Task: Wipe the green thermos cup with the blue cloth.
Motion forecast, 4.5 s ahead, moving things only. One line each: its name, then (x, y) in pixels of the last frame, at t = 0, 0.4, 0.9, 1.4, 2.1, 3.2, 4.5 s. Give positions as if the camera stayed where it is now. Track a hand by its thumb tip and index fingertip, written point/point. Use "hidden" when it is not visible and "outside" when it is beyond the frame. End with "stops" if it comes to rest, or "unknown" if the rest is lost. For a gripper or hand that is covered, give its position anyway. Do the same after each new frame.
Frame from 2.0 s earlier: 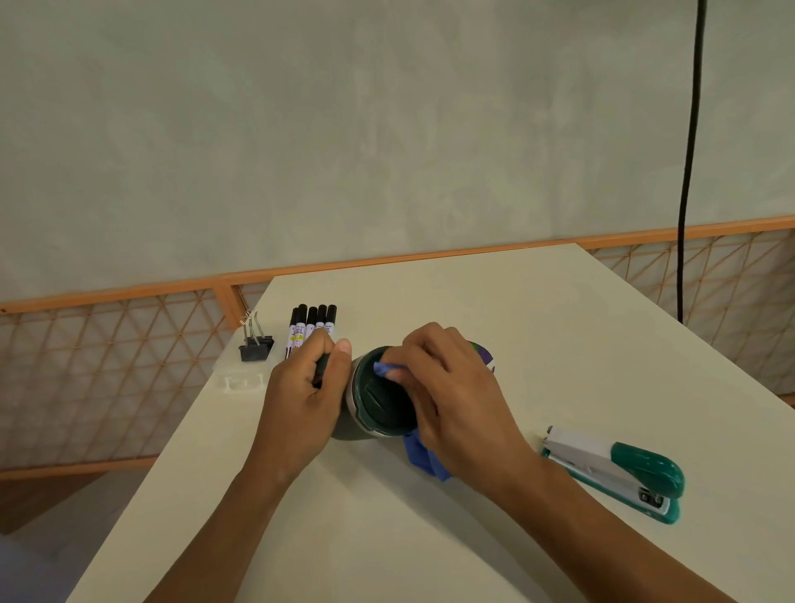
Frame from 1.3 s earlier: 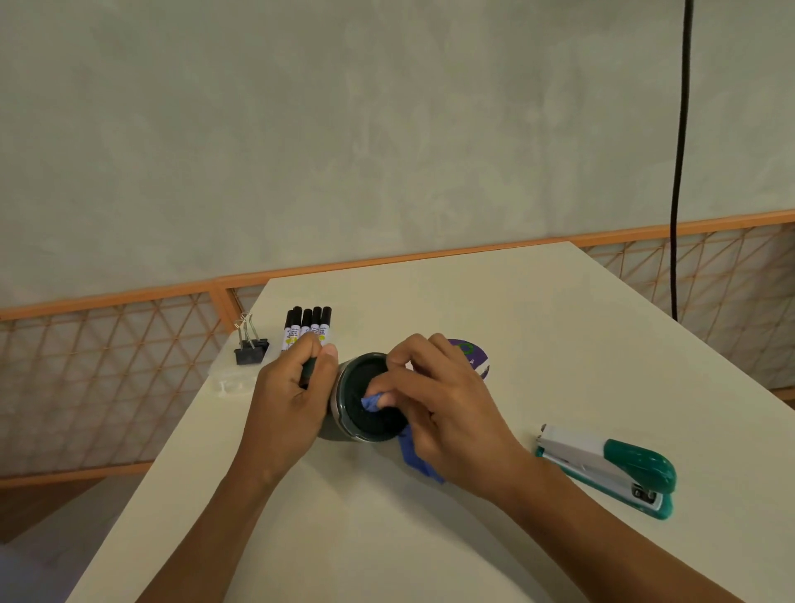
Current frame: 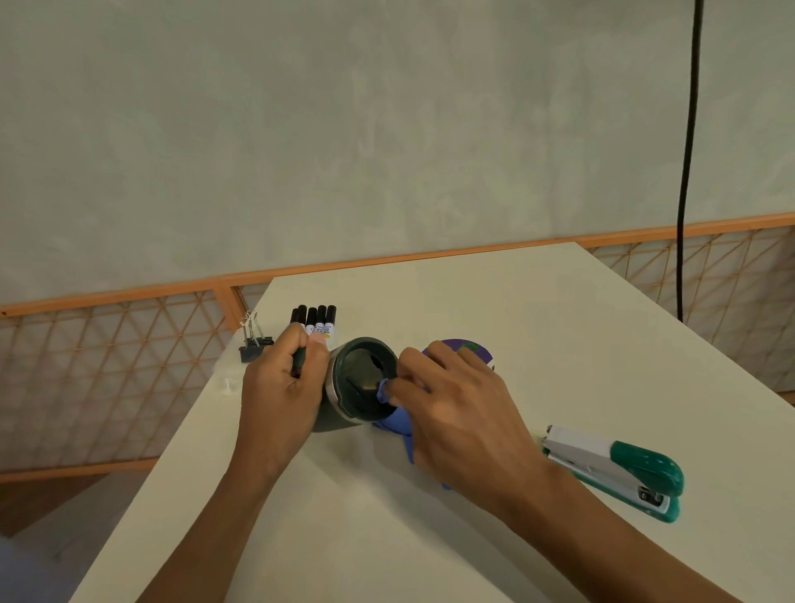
dark green thermos mug: (350, 388) (346, 377) (343, 380) (345, 376) (347, 375) (353, 373) (367, 397)
blue cloth: (405, 428) (401, 427) (392, 419) (399, 425) (407, 428) (418, 423) (432, 442)
left hand: (318, 337)/(311, 371) (307, 333)/(299, 369) (305, 333)/(299, 368) (305, 332)/(302, 367) (307, 334)/(305, 369) (309, 335)/(311, 371) (332, 343)/(328, 376)
right hand: (419, 402)/(394, 396) (418, 394)/(391, 382) (406, 398)/(380, 392) (392, 378)/(383, 376) (375, 394)/(373, 379) (378, 390)/(371, 395) (416, 355)/(407, 351)

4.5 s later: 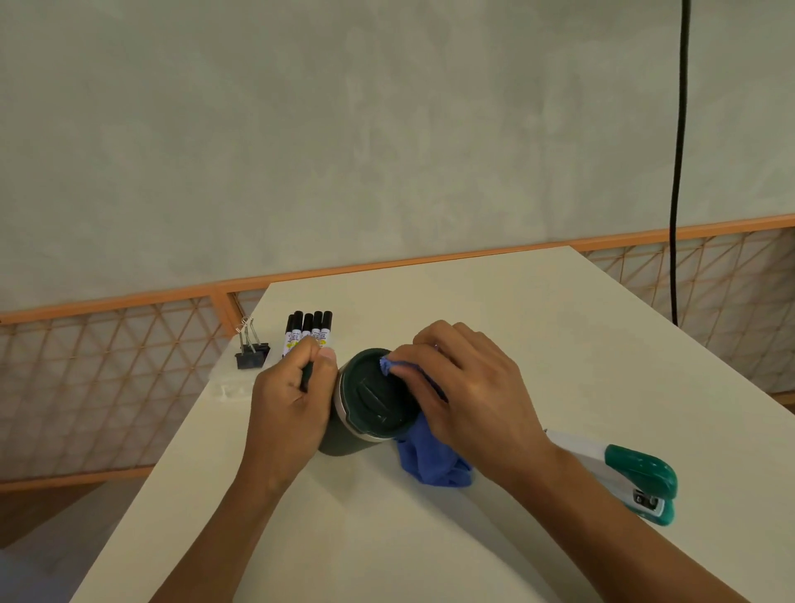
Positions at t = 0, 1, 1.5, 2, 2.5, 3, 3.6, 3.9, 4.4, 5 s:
dark green thermos mug: (363, 403) (350, 389) (346, 386) (364, 380) (376, 359) (380, 364) (376, 374) (369, 380) (359, 377) (360, 385)
blue cloth: (427, 448) (419, 435) (410, 448) (416, 441) (412, 427) (425, 428) (423, 432) (426, 445) (429, 439) (420, 434)
left hand: (327, 349)/(323, 382) (314, 338)/(313, 374) (304, 338)/(307, 374) (302, 332)/(326, 370) (351, 354)/(360, 357) (404, 404)/(389, 392) (359, 358)/(353, 324) (368, 367)/(360, 338) (355, 356)/(346, 335) (353, 341)/(346, 353)
right hand: (410, 360)/(402, 356) (408, 357)/(396, 362) (382, 387)/(367, 387) (401, 375)/(393, 362) (410, 357)/(406, 346) (422, 355)/(417, 351) (421, 361)/(411, 354) (415, 374)/(392, 363) (448, 386)/(414, 394) (420, 371)/(400, 354)

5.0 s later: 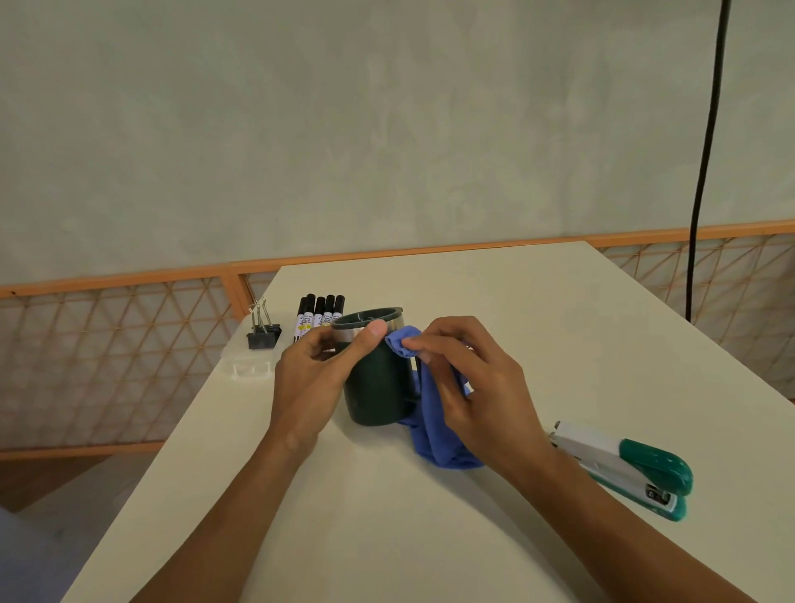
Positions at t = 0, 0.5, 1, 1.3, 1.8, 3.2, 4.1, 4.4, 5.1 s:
dark green thermos mug: (375, 368) (355, 352) (370, 351) (384, 349) (337, 348) (421, 303) stops
blue cloth: (435, 419) (417, 412) (417, 421) (427, 417) (455, 418) stops
left hand: (370, 325)/(360, 336) (336, 309)/(333, 326) (388, 330)/(330, 322) (398, 337)/(351, 332) (333, 315)/(296, 313) (367, 380)/(344, 398) (361, 372)/(343, 389) (325, 360)/(311, 345) (308, 357)/(308, 350)
right hand: (436, 357)/(417, 339) (425, 373)/(406, 360) (427, 353)/(416, 349) (431, 340)/(413, 334) (445, 357)/(441, 351) (463, 294)/(460, 287) (465, 297)/(464, 285) (467, 302)/(464, 288) (475, 312)/(477, 295)

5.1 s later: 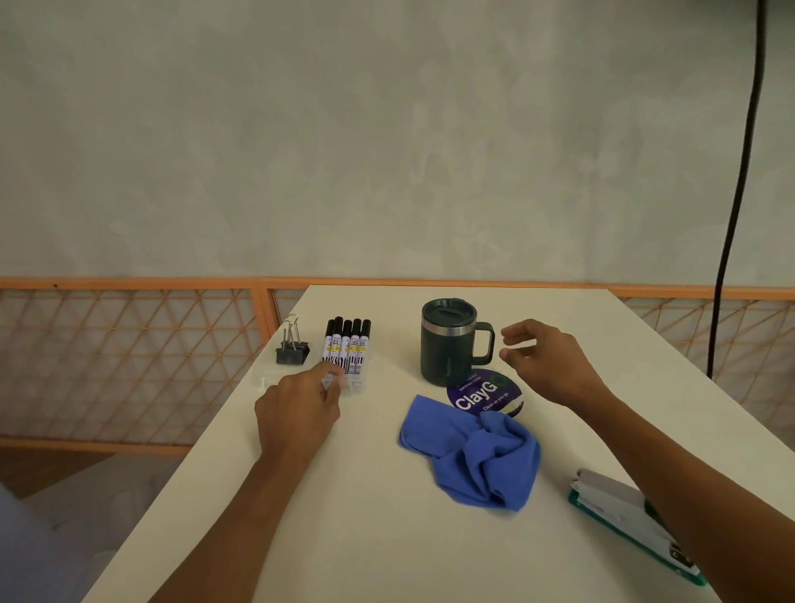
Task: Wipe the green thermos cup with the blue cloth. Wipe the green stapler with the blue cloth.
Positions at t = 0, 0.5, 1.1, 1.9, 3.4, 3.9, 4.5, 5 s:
blue cloth: (476, 451) (476, 451) (476, 451) (476, 451) (469, 414) (469, 421) stops
green and white stapler: (634, 523) (634, 523) (645, 518) (492, 410) (414, 366) (459, 389) stops
left hand: (336, 378)/(337, 371) (382, 384)/(377, 375) (463, 432)/(469, 421) (463, 418)/(463, 403) (409, 378)/(399, 365) (446, 408)/(443, 389) (440, 397)/(440, 390) (439, 398)/(439, 384)
right hand: (502, 350)/(504, 334) (522, 433)/(529, 427) (583, 495)/(573, 459) (494, 384)/(496, 363) (541, 372)/(539, 359) (481, 405)/(479, 381) (477, 400)/(478, 385) (472, 418)/(481, 384)

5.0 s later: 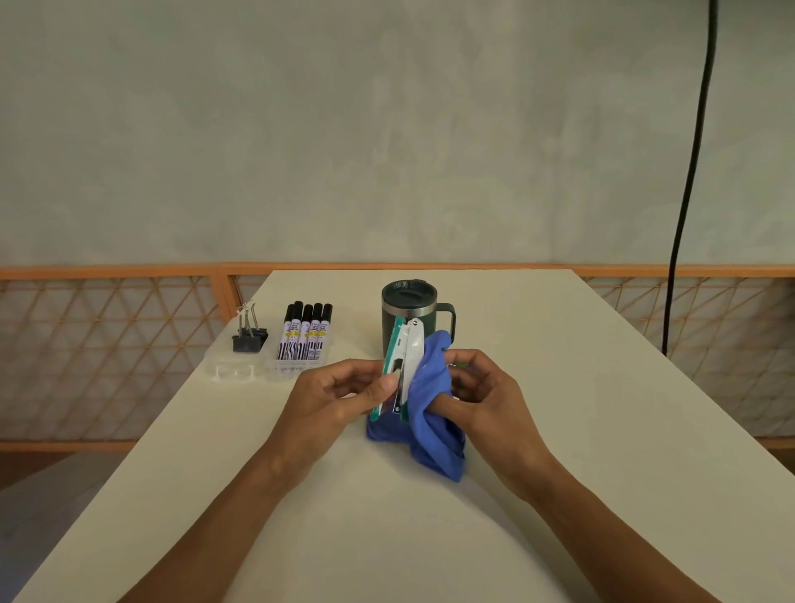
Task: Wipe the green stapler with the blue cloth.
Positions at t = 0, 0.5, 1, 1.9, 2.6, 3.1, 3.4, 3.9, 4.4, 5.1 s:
blue cloth: (429, 408) (430, 411) (439, 404) (436, 406) (442, 402) (447, 398) (447, 402) (472, 374) (448, 372) (441, 368)
green and white stapler: (400, 367) (404, 372) (409, 375) (390, 359) (407, 368) (408, 363) (406, 365) (393, 442) (386, 459) (386, 459)
left hand: (391, 380)/(393, 365) (395, 383)/(392, 370) (399, 385)/(396, 374) (366, 361)/(361, 333) (389, 387)/(377, 359) (388, 384)/(372, 356) (385, 385)/(371, 358) (362, 433)/(361, 413) (411, 416)/(405, 366) (405, 382)/(410, 363)
right hand: (426, 398)/(435, 365) (425, 398)/(438, 367) (439, 381)/(449, 359) (440, 382)/(453, 360) (455, 373)/(471, 352) (464, 361)/(468, 350) (466, 368)/(471, 347) (488, 367)/(490, 366) (474, 350)/(448, 350) (500, 323)/(499, 318)

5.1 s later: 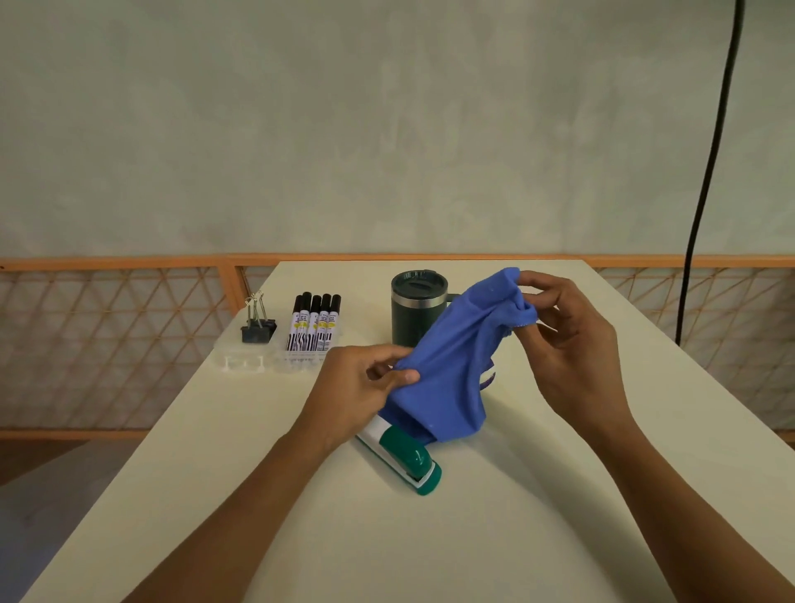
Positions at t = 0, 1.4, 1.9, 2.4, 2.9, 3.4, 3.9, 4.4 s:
blue cloth: (453, 361) (470, 381) (445, 389) (458, 391) (448, 393) (454, 390) (459, 388) (442, 390)
green and white stapler: (396, 451) (396, 437) (408, 382) (411, 357) (409, 354) (420, 360) (421, 365) (412, 353)
left hand: (416, 374)/(421, 355) (387, 435)/(385, 409) (417, 383)/(395, 370) (404, 373)/(389, 347) (400, 366)/(387, 344) (408, 373)/(400, 356) (413, 372)/(409, 363) (405, 360)/(407, 356)
right hand: (515, 314)/(514, 309) (479, 371)/(471, 338) (438, 372)/(445, 357) (479, 348)/(475, 348) (459, 358)/(447, 349) (453, 364)/(451, 346) (468, 349)/(461, 335) (427, 389)/(434, 373)

